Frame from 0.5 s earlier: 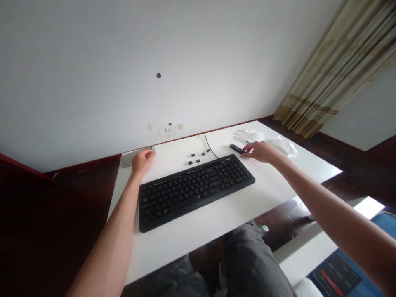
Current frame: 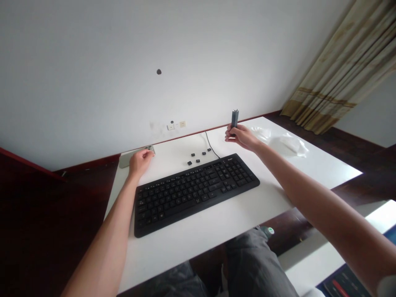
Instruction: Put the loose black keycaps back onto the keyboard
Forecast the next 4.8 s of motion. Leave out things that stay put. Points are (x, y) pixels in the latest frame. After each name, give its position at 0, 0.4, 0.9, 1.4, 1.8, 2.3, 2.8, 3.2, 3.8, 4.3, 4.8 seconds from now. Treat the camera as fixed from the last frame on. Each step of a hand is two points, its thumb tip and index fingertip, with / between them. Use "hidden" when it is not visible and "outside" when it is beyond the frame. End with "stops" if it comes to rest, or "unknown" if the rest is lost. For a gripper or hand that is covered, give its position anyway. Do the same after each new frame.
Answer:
dark gray keycap puller tool: (234, 124) (240, 128) (240, 138) (239, 140) (238, 138) (239, 139) (241, 143) (235, 147) (238, 140) (245, 142) (244, 156)
left hand: (153, 153)/(154, 157) (152, 153)/(153, 157) (152, 154)/(153, 157) (152, 154)/(153, 157) (152, 154)/(153, 157) (152, 154)/(153, 157) (152, 154)/(153, 157) (153, 154)/(153, 157) (154, 154)/(154, 156) (226, 159)/(223, 154) (225, 161)/(228, 161)
right hand: (229, 134)/(231, 131) (234, 136)/(237, 135) (230, 144)/(240, 146) (231, 150)/(241, 148) (231, 144)/(240, 145) (229, 148)/(240, 149) (230, 153)/(235, 160) (227, 156)/(235, 163) (230, 154)/(240, 159) (229, 147)/(232, 155) (237, 158)/(237, 162)

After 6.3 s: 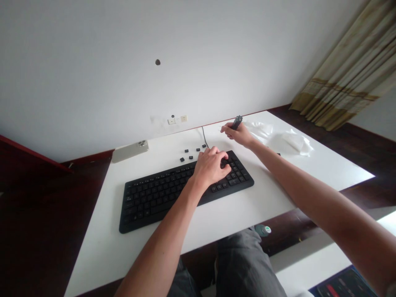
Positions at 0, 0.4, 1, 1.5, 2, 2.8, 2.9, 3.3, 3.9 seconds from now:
dark gray keycap puller tool: (235, 125) (235, 133) (224, 145) (220, 154) (217, 155) (239, 132) (234, 127) (235, 123) (235, 123)
left hand: (227, 164)/(227, 160) (228, 163)/(227, 161) (216, 159)/(219, 155) (211, 157)/(216, 155) (202, 154)/(212, 152) (226, 161)/(226, 158) (225, 161)/(226, 160) (225, 160)/(226, 160) (219, 158)/(225, 158)
right hand: (221, 128)/(223, 133) (223, 143)/(223, 145) (226, 152)/(227, 153) (232, 159)/(228, 158) (227, 159)/(227, 160) (230, 140)/(233, 140) (226, 134)/(229, 134) (227, 129)/(228, 130) (227, 130)/(227, 132)

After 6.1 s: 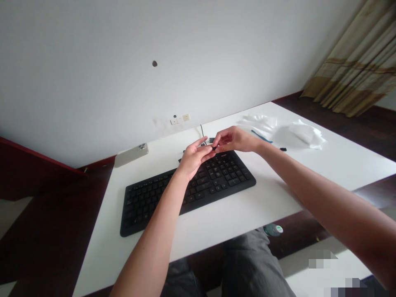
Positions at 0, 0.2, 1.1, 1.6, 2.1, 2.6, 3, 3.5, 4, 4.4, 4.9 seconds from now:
black keycap: (214, 148) (214, 147) (212, 148) (212, 148) (213, 145) (216, 143) (199, 141) (209, 141) (215, 134) (213, 136) (201, 147)
left hand: (211, 148)/(209, 136) (213, 148)/(211, 136) (212, 148)/(212, 139) (212, 149)/(212, 139) (185, 141)/(186, 133) (95, 161)/(108, 166) (104, 161)/(113, 164) (112, 162)/(117, 163) (113, 161)/(119, 163) (113, 161)/(120, 163) (153, 154)/(153, 155)
right hand: (216, 152)/(214, 148) (216, 153)/(208, 142) (214, 153)/(211, 147) (215, 154)/(211, 148) (213, 150)/(212, 145) (214, 147)/(217, 144) (199, 146)/(200, 142) (212, 143)/(209, 141) (217, 136)/(213, 134) (214, 137)/(212, 136) (205, 147)/(200, 145)

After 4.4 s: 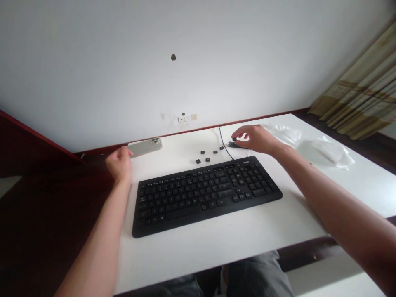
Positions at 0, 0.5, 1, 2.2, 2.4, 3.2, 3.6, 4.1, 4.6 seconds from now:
black keycap: (235, 139) (222, 149) (222, 150) (219, 154) (219, 154) (218, 157) stops
black keycap: (198, 161) (198, 161) (196, 159) (188, 157) (185, 156) (185, 163) (184, 164) (185, 161) hidden
left hand: (125, 151)/(131, 154) (172, 150)/(171, 151) (200, 161)/(198, 161) (187, 158)/(189, 158) (185, 158)/(186, 157) (185, 164)/(184, 165) (184, 163)/(184, 164) (183, 161)/(183, 161) (183, 165)/(186, 165)
right hand: (236, 141)/(233, 139) (226, 151)/(220, 148) (225, 152)/(219, 147) (222, 156)/(217, 153) (222, 155)/(217, 152) (221, 157)/(218, 158) stops

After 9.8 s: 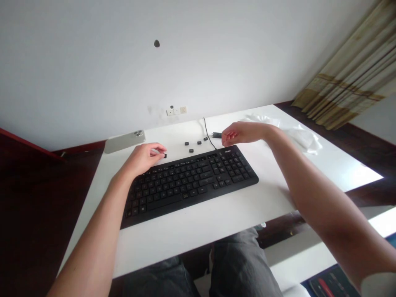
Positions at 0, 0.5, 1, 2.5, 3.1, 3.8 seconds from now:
right hand: (225, 148)/(226, 148) (230, 161)/(225, 155) (231, 159)/(226, 156) (229, 156)/(224, 155) (232, 159)/(228, 157) (229, 156)/(227, 157)

